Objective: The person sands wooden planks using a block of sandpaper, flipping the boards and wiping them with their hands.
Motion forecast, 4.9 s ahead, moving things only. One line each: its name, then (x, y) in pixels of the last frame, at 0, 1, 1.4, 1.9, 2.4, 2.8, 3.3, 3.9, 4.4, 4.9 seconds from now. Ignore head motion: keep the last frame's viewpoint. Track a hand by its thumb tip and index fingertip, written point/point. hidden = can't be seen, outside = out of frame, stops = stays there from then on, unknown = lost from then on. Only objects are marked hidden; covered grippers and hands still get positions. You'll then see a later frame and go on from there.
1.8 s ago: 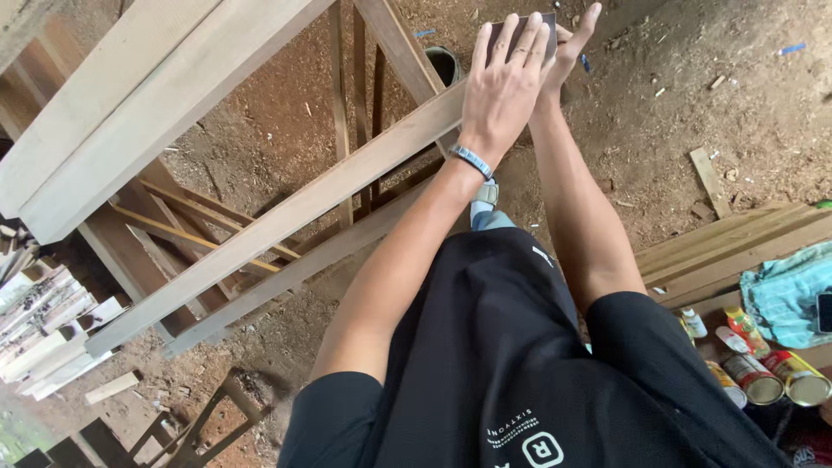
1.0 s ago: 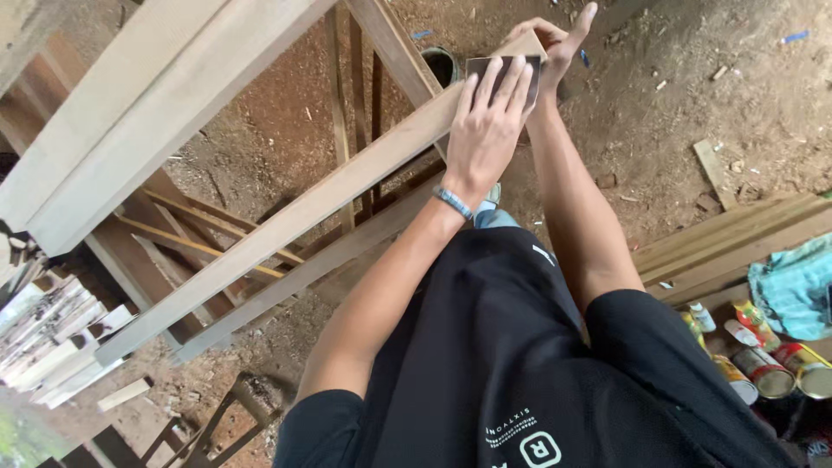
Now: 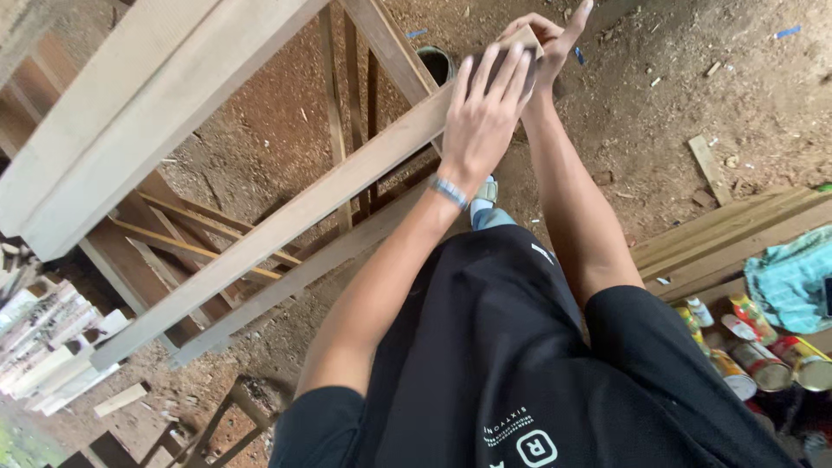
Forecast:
dark sandpaper block: (502, 72) (533, 41) (528, 39) (518, 36) (464, 107) (273, 211) (168, 322) (124, 334) (116, 309) (124, 306)
long pale wooden plank: (322, 198) (321, 186) (327, 182) (310, 197) (293, 208) (291, 214) (40, 407) (48, 419) (50, 384) (33, 386)
left hand: (522, 95)/(524, 51) (539, 70)/(562, 30) (536, 68)/(559, 27) (527, 63)/(543, 22) (488, 130)/(480, 96) (304, 215)/(285, 197) (188, 316)/(171, 308) (140, 328)/(132, 321) (123, 309)/(123, 297) (140, 305)/(133, 296)
right hand: (550, 26)/outside (600, 9)/(534, 23) (603, 8)/(535, 26) (599, 8)/(543, 23) (619, 2)/(553, 37) outside/(556, 2) (443, 91)/(441, 54) (270, 199)/(291, 193) (246, 169)/(284, 174) (245, 314)/(231, 303)

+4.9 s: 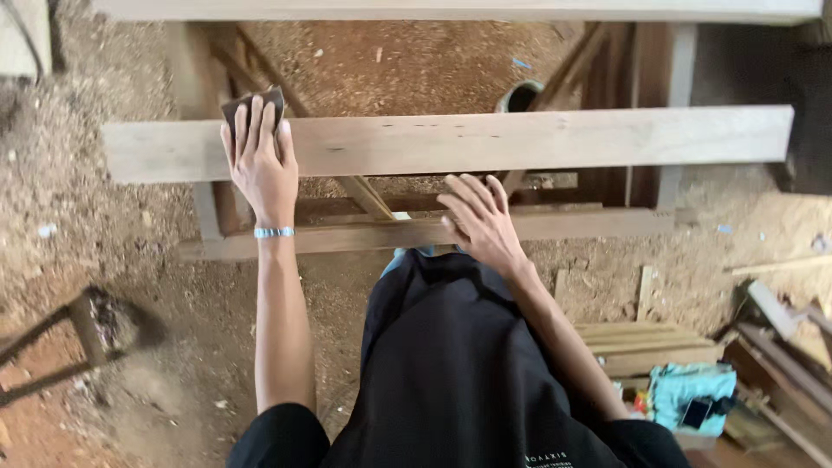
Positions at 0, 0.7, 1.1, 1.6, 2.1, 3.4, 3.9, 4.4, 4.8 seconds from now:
dark sandpaper block: (255, 110) (588, 159) (611, 147) (584, 161) (494, 159) (516, 128) (474, 186) (520, 121) (599, 161)
long pale wooden plank: (449, 143) (711, 215) (711, 215) (563, 269) (327, 254) (430, 167) (506, 168) (511, 152) (467, 213)
left hand: (282, 124)/(271, 107) (597, 195)/(602, 154) (511, 186)/(526, 151) (429, 203)/(419, 170) (162, 177)/(121, 164) (166, 158)/(192, 185) (176, 164)/(195, 186) (172, 168)/(190, 192) (167, 196)/(158, 189)
right hand: (447, 217)/(443, 196) (605, 169)/(615, 145) (586, 174)/(603, 133) (573, 176)/(584, 152) (474, 162)/(493, 127) (484, 137)/(506, 95) (474, 213)/(464, 169) (498, 132)/(514, 92) (580, 172)/(593, 141)

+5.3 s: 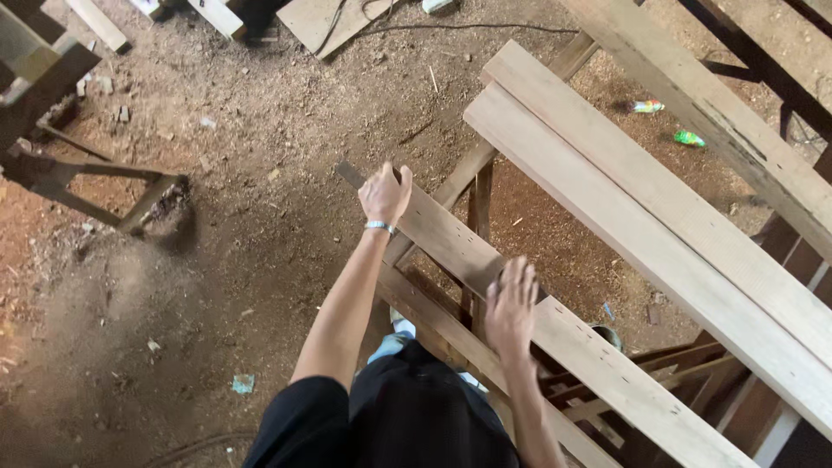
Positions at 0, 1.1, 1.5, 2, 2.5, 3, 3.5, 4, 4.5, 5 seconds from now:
dark sandpaper block: (519, 283) (509, 291) (514, 294) (514, 298) (482, 256) (423, 215) (420, 222) (440, 235) (440, 232) (419, 190)
long pale wooden plank: (553, 328) (593, 355) (596, 348) (594, 347) (585, 336) (582, 325) (579, 323) (584, 330) (583, 328) (583, 315)
left hand: (402, 167)/(393, 180) (536, 320)/(521, 274) (548, 331)/(541, 288) (538, 337)/(538, 289) (490, 278)/(504, 258) (439, 232)/(439, 208) (408, 239)/(438, 224) (444, 255)/(454, 246) (450, 253)/(468, 233) (433, 214)/(433, 187)
right hand: (494, 279)/(518, 256) (583, 316)/(578, 328) (581, 301)/(584, 329) (585, 303)/(586, 330) (587, 296)/(589, 326) (595, 296)/(602, 323) (593, 291)/(602, 312) (594, 299)/(604, 318) (596, 293)/(601, 321) (590, 288)/(597, 308)

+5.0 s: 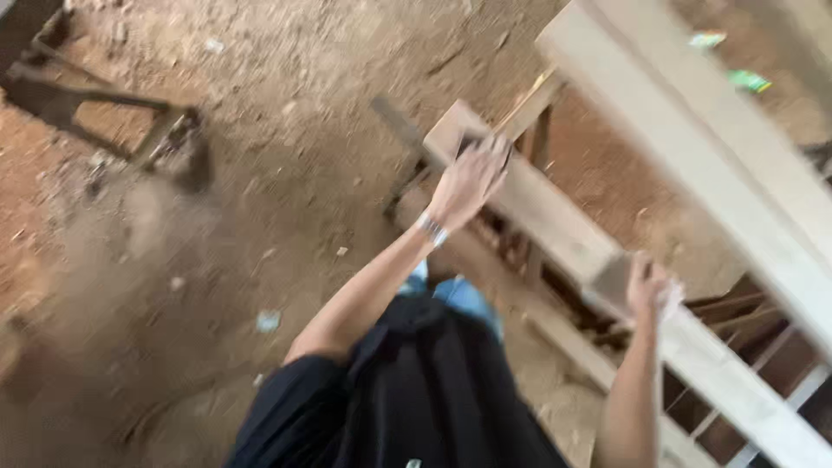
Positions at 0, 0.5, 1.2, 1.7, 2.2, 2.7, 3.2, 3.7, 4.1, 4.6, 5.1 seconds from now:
dark sandpaper block: (482, 151) (471, 135) (494, 178) (504, 149) (479, 123) (451, 121) (438, 127) (436, 127) (446, 107) (445, 109) (512, 152)
long pale wooden plank: (630, 286) (627, 294) (623, 295) (622, 290) (624, 282) (619, 290) (622, 290) (620, 294) (616, 281) (609, 278) (613, 284)
left hand: (496, 178)/(498, 149) (474, 161)/(495, 145) (483, 200)/(513, 186) (517, 170)/(520, 159) (490, 134)/(494, 124) (467, 141)/(471, 122) (461, 147)/(459, 124) (435, 118)/(445, 99) (445, 106)/(446, 110) (439, 96)/(449, 110) (522, 179)/(541, 157)
right hand: (643, 259)/(645, 279) (637, 260)/(642, 282) (637, 258)/(636, 283) (640, 256)/(638, 284) (640, 249)/(641, 274) (641, 256)/(640, 279) (638, 253)/(636, 278) (639, 259)/(643, 277) (645, 255)/(657, 268) (640, 251)/(643, 274) (646, 260)/(641, 289)

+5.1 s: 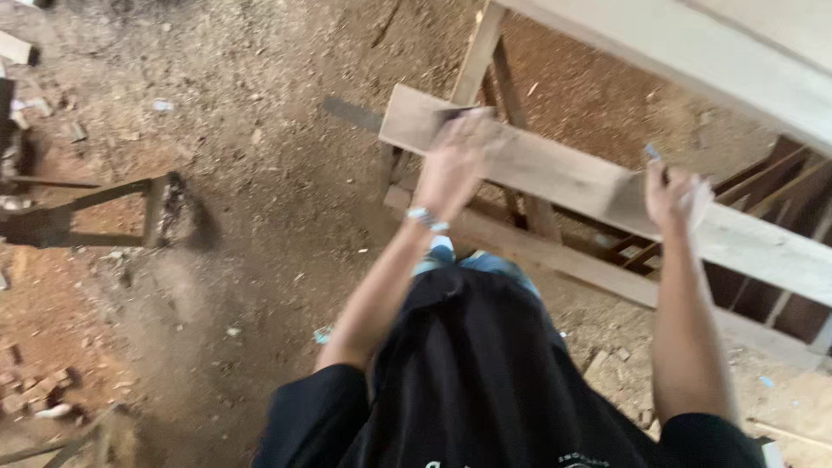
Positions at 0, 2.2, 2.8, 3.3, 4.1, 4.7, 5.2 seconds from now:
dark sandpaper block: (463, 125) (707, 219) (542, 136) (381, 104) (532, 155) (536, 167) (520, 128)
long pale wooden plank: (624, 199) (674, 202) (631, 194) (636, 204) (623, 189) (632, 192) (646, 204)
left hand: (485, 150)/(495, 117) (717, 233)/(734, 216) (554, 144)/(543, 122) (398, 102)/(411, 105) (554, 183)/(564, 152) (547, 204)/(558, 171) (543, 144)/(543, 121)
right hand: (650, 162)/(655, 192) (777, 205)/(767, 206) (756, 206)/(741, 211) (747, 193)/(736, 195) (661, 167)/(654, 177) (662, 168)/(658, 180) (664, 172)/(661, 187)

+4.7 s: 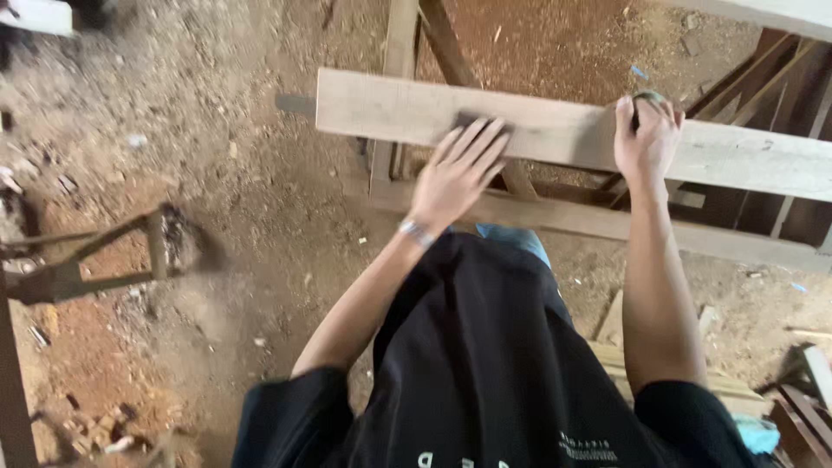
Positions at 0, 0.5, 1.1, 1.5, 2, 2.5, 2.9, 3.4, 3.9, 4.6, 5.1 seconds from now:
dark sandpaper block: (481, 131) (452, 95) (374, 79) (420, 137) (440, 130) (421, 110) (329, 131) (457, 159) (450, 112) (419, 117) (353, 111)
long pale wooden plank: (598, 138) (614, 148) (643, 140) (610, 141) (598, 144) (614, 160) (631, 160) (658, 163) (658, 161) (647, 157) (632, 159)
left hand: (499, 168)/(504, 131) (479, 106)/(475, 82) (403, 97)/(398, 71) (438, 162)/(440, 134) (458, 161)/(460, 134) (449, 122)/(444, 101) (354, 145)/(349, 120) (473, 186)/(481, 162) (481, 123)/(460, 90) (449, 131)/(436, 103) (387, 125)/(378, 104)
right hand: (624, 106)/(624, 119) (627, 109)/(628, 126) (635, 105)/(634, 117) (616, 104)/(619, 116) (611, 109)/(617, 125) (617, 122)/(620, 129) (618, 119)/(620, 128) (623, 124)/(625, 131) (625, 119)/(625, 131) (618, 119)/(619, 126) (614, 120)/(616, 130)

